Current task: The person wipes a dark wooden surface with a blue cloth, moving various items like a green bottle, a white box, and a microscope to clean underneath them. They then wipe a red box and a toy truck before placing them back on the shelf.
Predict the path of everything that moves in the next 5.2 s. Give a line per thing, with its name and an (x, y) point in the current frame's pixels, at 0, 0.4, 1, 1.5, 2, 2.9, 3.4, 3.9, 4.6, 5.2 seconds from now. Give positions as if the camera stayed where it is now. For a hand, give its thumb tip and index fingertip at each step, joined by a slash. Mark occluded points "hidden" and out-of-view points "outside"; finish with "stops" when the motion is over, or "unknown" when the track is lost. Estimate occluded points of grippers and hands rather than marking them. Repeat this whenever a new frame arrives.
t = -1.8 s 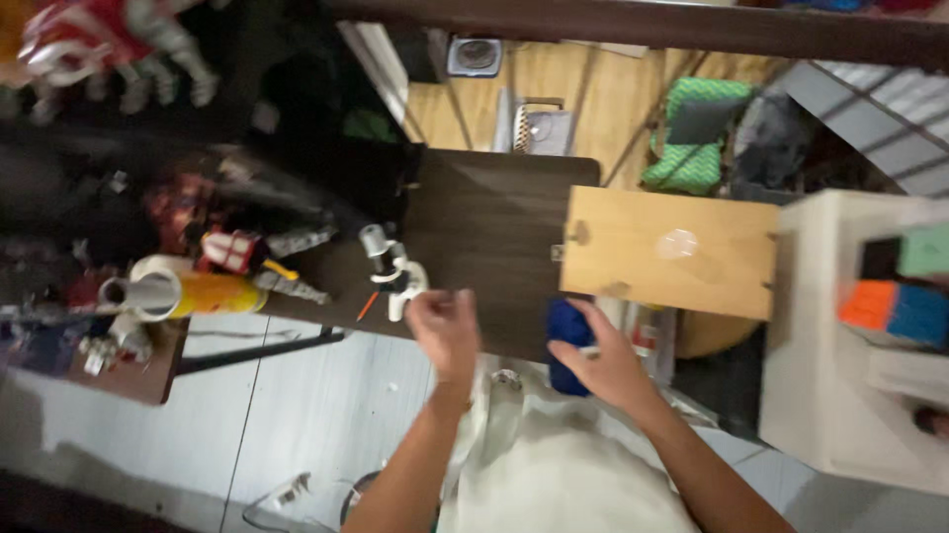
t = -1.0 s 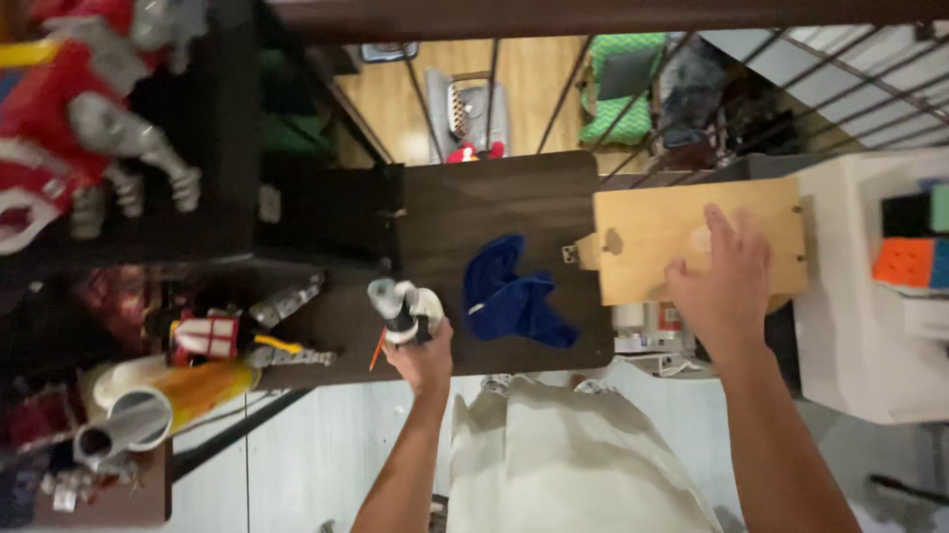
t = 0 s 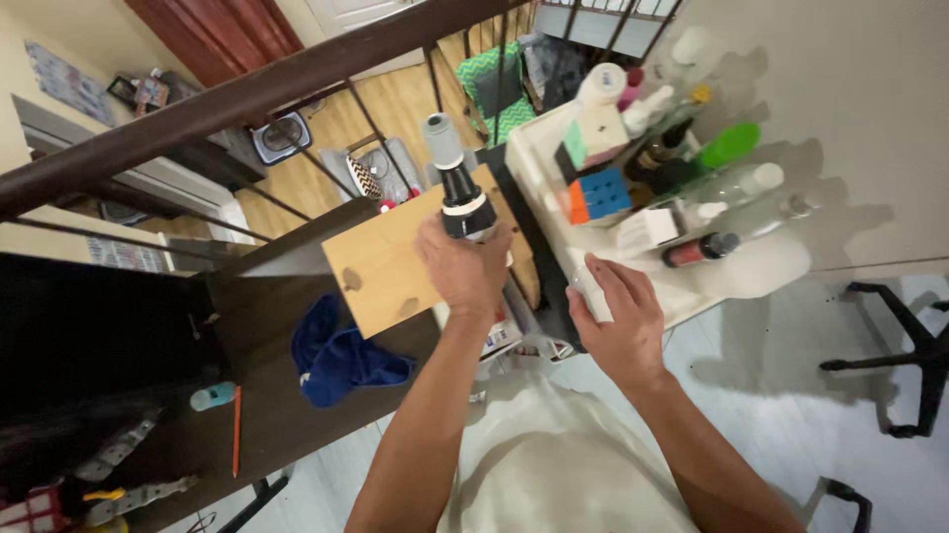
blue cloth: (341, 360) (341, 360) (341, 360) (341, 360) (341, 360) (341, 360) (341, 360) (317, 358) (523, 337) (538, 344)
small clear plastic cap: (584, 286) (599, 270) (634, 222) (664, 212) hidden hidden hidden hidden (718, 204) (718, 204)
small light blue bottle: (214, 395) (214, 395) (214, 395) (214, 395) (214, 395) (214, 395) (317, 385) (353, 392) (608, 326) (696, 270)
left hand: (504, 224)/(444, 214) (512, 234)/(441, 221) (656, 250)/(638, 218) (686, 233)/(686, 199) (426, 285)/(403, 272) (278, 382)/(237, 400) (344, 399)/(315, 377) (314, 376)/(297, 348) (499, 309)/(520, 314) (522, 320)/(526, 310)
right hand: (575, 289)/(591, 259) (592, 285)/(613, 260) (623, 298)/(727, 264) (621, 321)/(703, 284) (542, 349)/(516, 324) (353, 416)/(333, 388) (334, 389)/(336, 368) (363, 391)/(367, 379) (605, 344)/(623, 318) (675, 292)/(725, 267)

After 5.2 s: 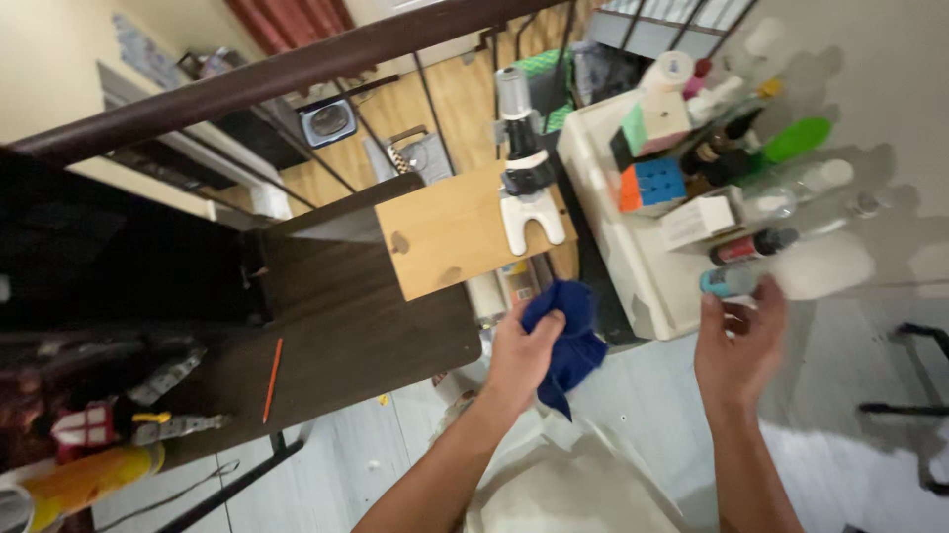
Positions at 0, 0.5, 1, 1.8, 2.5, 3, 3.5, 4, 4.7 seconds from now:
blue cloth: (568, 341) (453, 251) (448, 234) (453, 236) (463, 210) (445, 232) (461, 239) (463, 252) (473, 265)
white and black microscope: (526, 170) (517, 177) (490, 193) (482, 184) (496, 171) (483, 181) (483, 181) (483, 181) (468, 180)
small light blue bottle: (733, 280) (707, 292) stops
left hand: (558, 312)/(561, 304) (457, 240)/(446, 209) (442, 189)/(442, 161) (444, 217)/(455, 178) (482, 229)/(476, 211) (429, 202)/(424, 192) (470, 262)/(464, 255) (468, 262)/(463, 255) (451, 233)/(439, 216)
right hand: (710, 299)/(761, 280) (487, 245)/(543, 189) (471, 263)/(521, 203) (462, 254)/(512, 188) (480, 246)/(528, 175) (476, 259)/(526, 189) (490, 254)/(522, 198) (497, 272)/(514, 222) (462, 245)/(465, 191)

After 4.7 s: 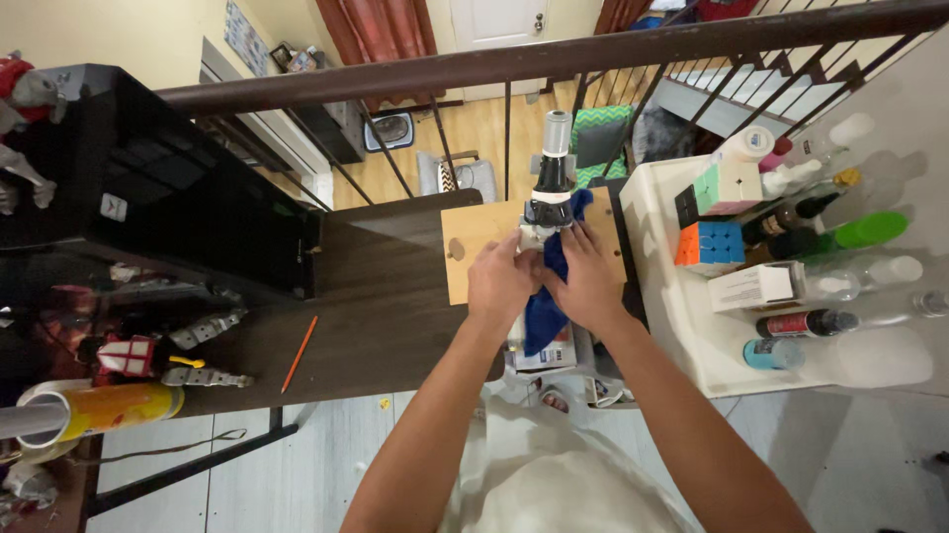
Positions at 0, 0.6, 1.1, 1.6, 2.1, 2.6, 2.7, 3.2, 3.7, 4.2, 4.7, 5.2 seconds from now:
blue cloth: (549, 289) (589, 333) (573, 365) (398, 330) (362, 333) (381, 328) (389, 329) (153, 467) outside outside outside outside
white and black microscope: (549, 204) (606, 190) (588, 213) stops
left hand: (529, 253)/(519, 235) (585, 242)/(572, 223) (589, 245)/(561, 232) (306, 403)/(310, 402) (253, 375)/(234, 374) (248, 390)/(216, 393) (257, 398)/(226, 394) (210, 431)/(219, 421) outside outside outside outside
right hand: (540, 267)/(557, 216) (595, 332)/(598, 307) (564, 349)/(566, 330) (399, 350)/(394, 301) (260, 401)/(245, 358) (398, 366)/(392, 316) (396, 352)/(397, 321) (213, 441)/(237, 397) outside outside outside outside

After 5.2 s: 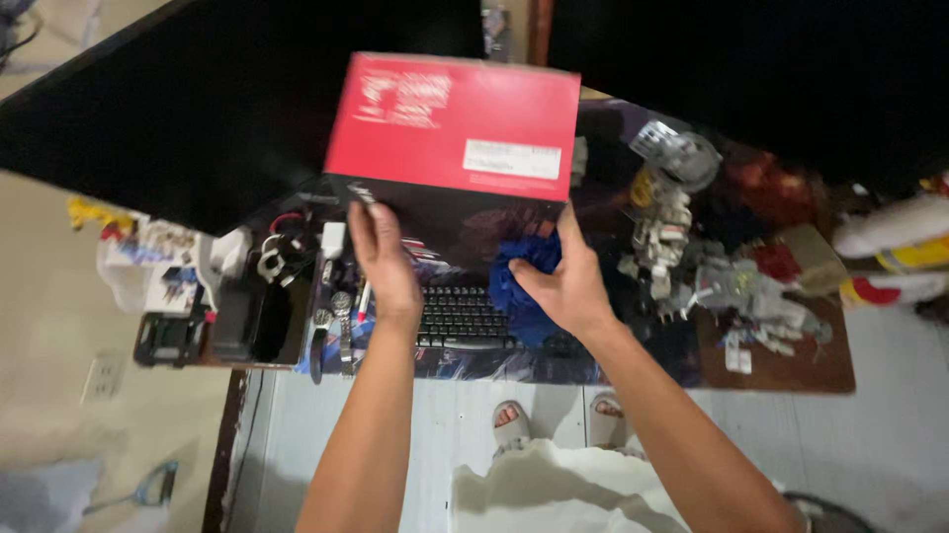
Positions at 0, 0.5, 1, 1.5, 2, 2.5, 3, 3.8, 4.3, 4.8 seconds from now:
blue cloth: (523, 287) outside outside outside outside outside outside outside outside outside
red and black graphics card box: (452, 163) outside outside outside outside outside outside outside stops
left hand: (375, 208)/(360, 194) (832, 152)/(796, 64) outside outside outside outside outside outside outside outside
right hand: (510, 260)/(547, 178) outside outside outside outside outside outside outside outside outside

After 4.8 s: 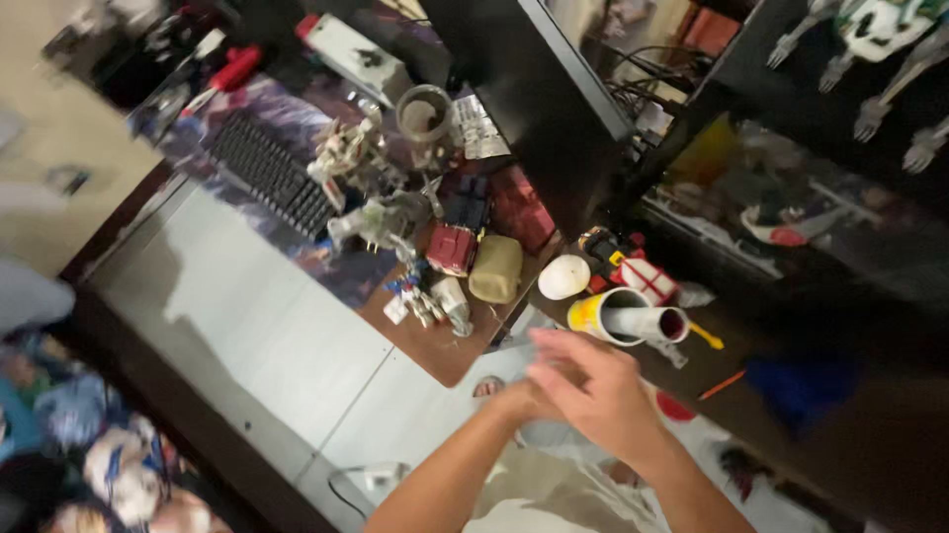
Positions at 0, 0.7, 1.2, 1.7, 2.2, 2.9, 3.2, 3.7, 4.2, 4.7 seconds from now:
black robot lion toy with red wings: (641, 278) (641, 278) (641, 278) (627, 255) (673, 276) (947, 433) (941, 446) outside outside outside
left hand: (596, 412)/(611, 384) (885, 476)/(883, 472) (716, 376)/(708, 362) (644, 304)/(628, 284) (701, 332)/(682, 306) (863, 440)/(861, 406) (897, 468)/(884, 440) (857, 418)/(886, 392) (849, 434)/(861, 395) (882, 451)/(888, 407)
right hand: (536, 371)/(537, 333) (940, 425)/outside (812, 407)/(829, 386) (650, 293)/(683, 229) (686, 304)/(723, 249) outside outside outside outside outside

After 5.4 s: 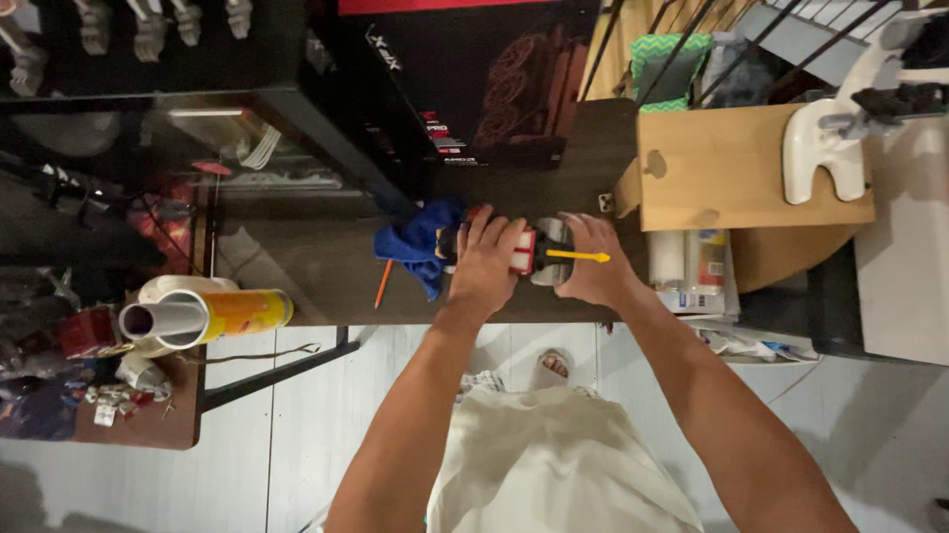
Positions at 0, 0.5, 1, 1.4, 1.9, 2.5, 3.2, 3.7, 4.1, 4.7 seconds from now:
black robot lion toy with red wings: (513, 249) (517, 249) (518, 253) (523, 260) outside outside outside outside outside outside
left hand: (512, 273)/(521, 221) (513, 271)/(524, 221) (514, 270)/(525, 223) (520, 283)/(533, 230) (530, 38)/outside outside outside outside outside outside
right hand: (556, 284)/(560, 211) (579, 296)/(593, 276) (569, 299)/(600, 263) (574, 309)/(592, 272) (649, 152)/(734, 107) outside outside outside outside outside

